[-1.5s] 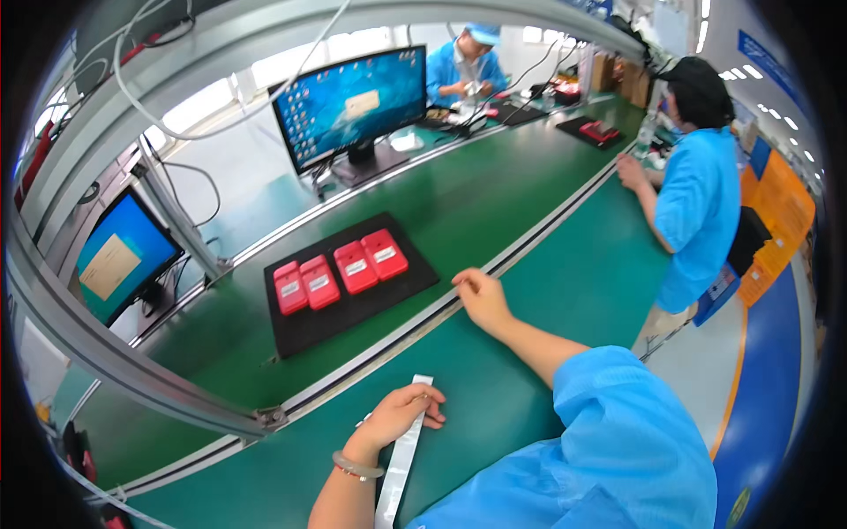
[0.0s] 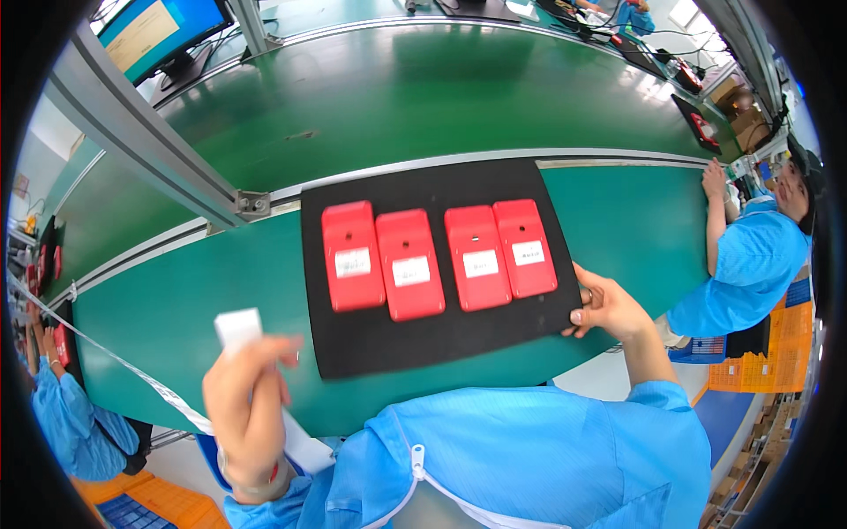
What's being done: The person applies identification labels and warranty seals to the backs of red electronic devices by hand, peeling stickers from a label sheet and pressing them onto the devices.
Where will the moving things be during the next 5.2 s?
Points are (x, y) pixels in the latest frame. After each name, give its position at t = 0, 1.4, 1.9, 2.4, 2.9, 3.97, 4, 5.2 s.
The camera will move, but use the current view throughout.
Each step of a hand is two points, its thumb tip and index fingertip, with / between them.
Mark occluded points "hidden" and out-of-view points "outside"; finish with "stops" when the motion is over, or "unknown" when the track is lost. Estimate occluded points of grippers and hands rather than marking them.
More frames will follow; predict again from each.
black foam tray: (439, 268) (399, 289) stops
red handheld device: (352, 257) (347, 327) (346, 320) stops
red handheld device: (409, 264) (401, 309) (389, 302) stops
red handheld device: (476, 258) (450, 284) (443, 286) stops
red handheld device: (524, 247) (496, 265) (504, 259) stops
narrow white seal sticker strip: (245, 341) (305, 356) (298, 411) (301, 420) (323, 415) (317, 382) (317, 381) (313, 375)
holographic seal sticker: hidden hidden hidden hidden (305, 402) (335, 292) stops
left hand: (274, 371)/(291, 343) (362, 395)/(318, 324) (321, 447)/(339, 446) (308, 432)/(298, 422) (319, 406)/(302, 387) (308, 370)/(302, 369) (309, 371)/(302, 369) (313, 384)/(298, 359)
right hand: (571, 312)/(564, 260) (483, 355)/(475, 268) (416, 406)/(360, 339) (300, 441)/(282, 421) (331, 402)/(318, 389) (354, 285)/(363, 293) (354, 285)/(363, 293) (331, 371)/(332, 359)

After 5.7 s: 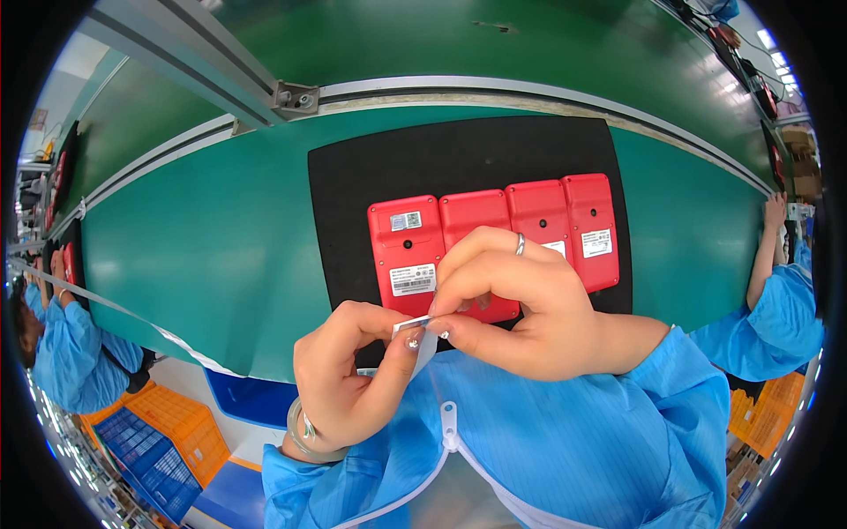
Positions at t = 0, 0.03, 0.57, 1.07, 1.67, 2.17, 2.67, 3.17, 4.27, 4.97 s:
narrow white seal sticker strip: (417, 336) (420, 333) (388, 311) (391, 313) (392, 312) (383, 327) (455, 353) (476, 323) (435, 309) (434, 308)
holographic seal sticker: (414, 321) (417, 317) (480, 214) stops
holographic seal sticker: hidden hidden hidden hidden hidden hidden (474, 340) hidden (538, 202) (537, 203)
left hand: (407, 330)/(400, 329) (408, 328)/(400, 327) (377, 288)/(371, 292) (381, 295)/(371, 295) (380, 292)/(369, 294) (372, 306)/(363, 302) (447, 355)/(444, 324) (463, 321)/(457, 316) (427, 293)/(411, 292) (422, 290)/(410, 288)
right hand: (449, 326)/(443, 307) (456, 319)/(449, 300) (499, 215)/(501, 220) (494, 216)/(496, 221) (488, 223)/(499, 222) (519, 274)/(507, 248) (483, 354)/(478, 329) (531, 289)/(533, 270) (545, 204)/(550, 212) (535, 208)/(557, 212)

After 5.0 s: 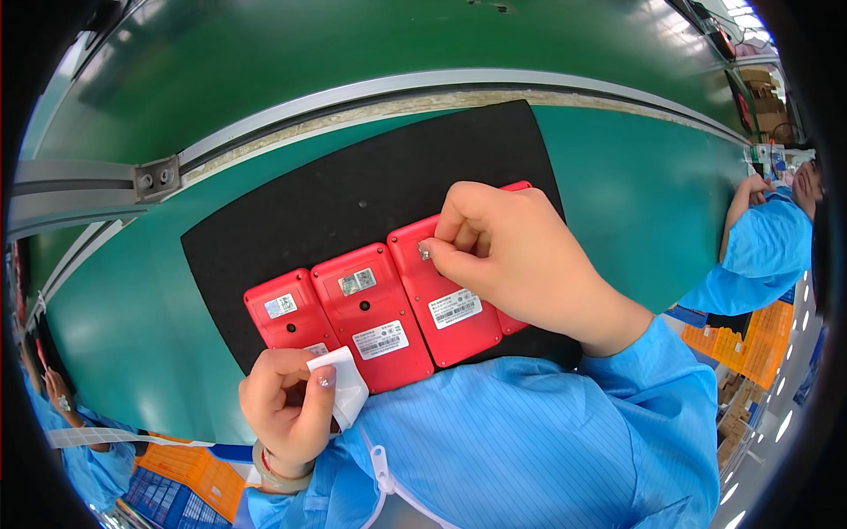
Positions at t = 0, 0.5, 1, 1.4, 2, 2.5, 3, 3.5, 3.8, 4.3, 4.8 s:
narrow white seal sticker strip: (341, 381) (343, 393) (382, 453) (407, 436) (334, 381) (330, 378) (330, 375) (329, 373) (351, 397) (240, 499) (167, 516)
holographic seal sticker: hidden hidden (391, 456) (397, 422) (515, 213) (504, 217) (504, 216) stops
left hand: (324, 366)/(312, 365) (325, 377)/(316, 375) (391, 444)/(361, 433) (384, 417)/(375, 412) (294, 351)/(293, 357) (289, 350)/(287, 357) unknown
right hand: (434, 247)/(463, 246) (476, 229)/(516, 233) (414, 440)/(393, 428) (426, 416)/(415, 405) (517, 203)/(521, 209) (511, 215)/(518, 219) (509, 213)/(519, 218) (517, 199)/(543, 185) (526, 189)/(521, 161) (251, 505)/(230, 502) (182, 476)/(162, 447)

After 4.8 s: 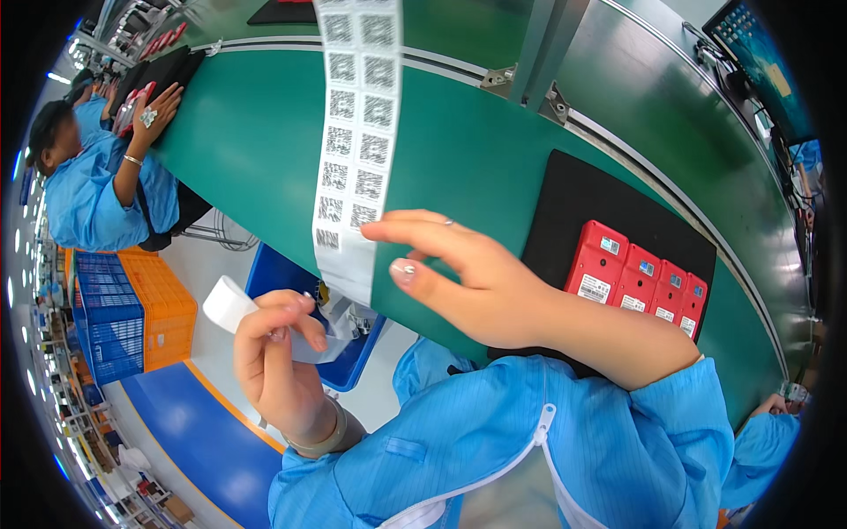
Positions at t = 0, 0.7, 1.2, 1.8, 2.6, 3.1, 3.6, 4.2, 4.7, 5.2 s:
narrow white seal sticker strip: (230, 305) (435, 314) (421, 274) (402, 266) (391, 272) (501, 331) (525, 335) (425, 275) (459, 274) (493, 306)
long QR code label strip: (355, 152) (468, 185) (443, 186) (424, 225) (421, 214) (526, 235) (565, 273) (452, 200) (503, 194) (571, 202)
QR code sticker: hidden hidden (612, 302) (578, 311) (585, 309) stops
QR code sticker: hidden hidden hidden hidden hidden (592, 355) (613, 382) (615, 333) stops
left hand: (288, 334)/(299, 312) (509, 356)/(506, 330) (498, 346)/(456, 292) (449, 306)/(430, 282) (445, 319)/(427, 278) (539, 367)/(560, 336) (579, 397)/(568, 381) (466, 310)/(446, 321) (501, 323)/(471, 326) (541, 365)/(530, 353)
right hand: (398, 283)/(374, 240) (536, 360)/(539, 333) (610, 310)/(609, 304) (582, 317)/(585, 325) (589, 336)/(601, 319) (590, 367)/(606, 335) (615, 389)/(631, 373) (622, 335)/(624, 340) (618, 334)/(620, 340) (590, 369)/(608, 338)

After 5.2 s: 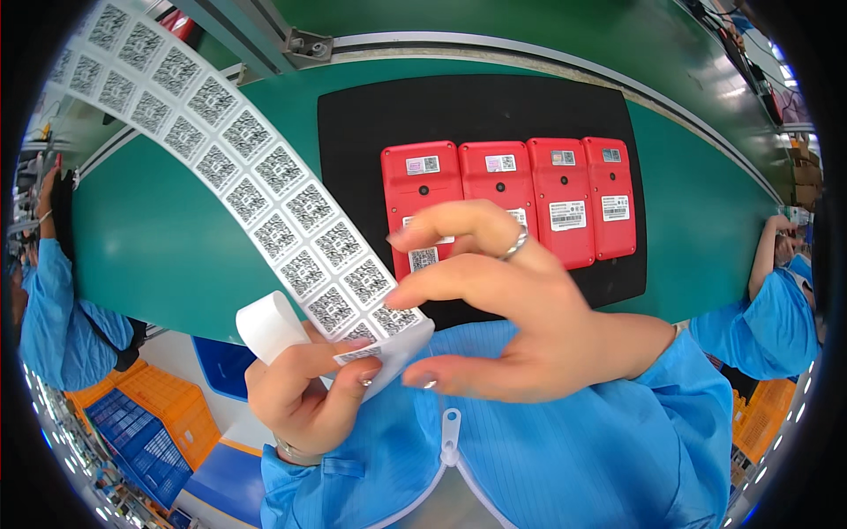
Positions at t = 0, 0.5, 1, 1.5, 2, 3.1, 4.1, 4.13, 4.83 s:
narrow white seal sticker strip: (270, 327) (282, 316) (267, 304) (252, 296) (261, 316) (320, 329) (171, 297) (170, 296) (170, 338)
long QR code label strip: (251, 185) (273, 182) (281, 192) (279, 196) (282, 207) (279, 227) (200, 203) (200, 202) (151, 234)
QR code sticker: hidden hidden (577, 241) (555, 249) stops
left hand: (370, 360)/(349, 352) (405, 349)/(364, 360) (376, 333)/(338, 350) (336, 322)/(312, 342) (373, 410)/(330, 338) (400, 363)/(404, 342) (218, 307)/(211, 290) (216, 306)/(210, 289) (203, 339)/(199, 325)
right hand: (424, 351)/(422, 308) (516, 320)/(508, 258) (584, 231)/(582, 234) (563, 247)/(568, 253) (564, 241)/(596, 239) (481, 351)/(488, 330) (613, 241)/(617, 247) (612, 241)/(617, 247) (326, 317)/(291, 227)

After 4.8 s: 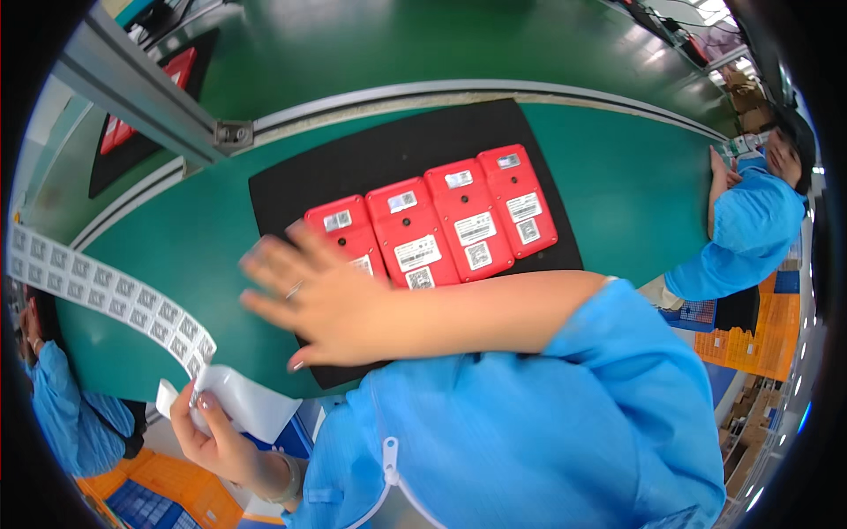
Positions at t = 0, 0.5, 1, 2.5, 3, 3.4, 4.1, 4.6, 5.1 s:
black foam tray: (413, 235) (528, 190) (656, 172) hidden hidden hidden hidden hidden hidden
red handheld device: (345, 245) (500, 187) hidden hidden hidden hidden hidden hidden hidden
red handheld device: (412, 238) (544, 185) hidden hidden hidden hidden hidden hidden hidden
red handheld device: (468, 220) (579, 181) hidden hidden hidden hidden hidden hidden hidden
red handheld device: (517, 200) (610, 178) hidden hidden hidden hidden hidden hidden hidden
narrow white seal sticker strip: (168, 398) (170, 389) (169, 351) (187, 361) (190, 358) (207, 349) (212, 325) (211, 334) (201, 378)
long QR code label strip: (139, 311) (90, 275) (73, 222) (45, 191) (85, 249) (102, 226) (138, 285) (135, 264) (168, 273)
black foam tray: (146, 116) (146, 116) (146, 116) (380, 71) (428, 208) (399, 234) (367, 243) stops
red handheld device: hidden (113, 129) (113, 129) (320, 42) (367, 191) (322, 245) (323, 256) (330, 271) (330, 271)
red handheld device: hidden (138, 116) (138, 116) (370, 47) (426, 188) (383, 228) (385, 250) (395, 221) (395, 221)
red handheld device: hidden hidden (103, 117) (414, 54) (479, 190) (440, 215) (451, 211) stops
red handheld device: hidden (189, 86) (189, 86) (471, 61) (527, 180) (490, 193) stops
left hand: (196, 396)/(191, 385) (207, 380)/(198, 369) (208, 347)/(195, 330) (229, 368)/(217, 350) (244, 357)/(233, 342) (268, 359)/(258, 347) (247, 334)/(246, 328) (260, 342)/(254, 332) (263, 390)/(252, 380)
right hand: (295, 362)/(251, 291) (441, 218)/(422, 165) (545, 136)/(531, 108) (488, 148)/(473, 134) (568, 215)/(560, 176) (548, 221)/(543, 176) (347, 223)/(312, 187) (330, 298)/(297, 267) (303, 357)/(268, 350)

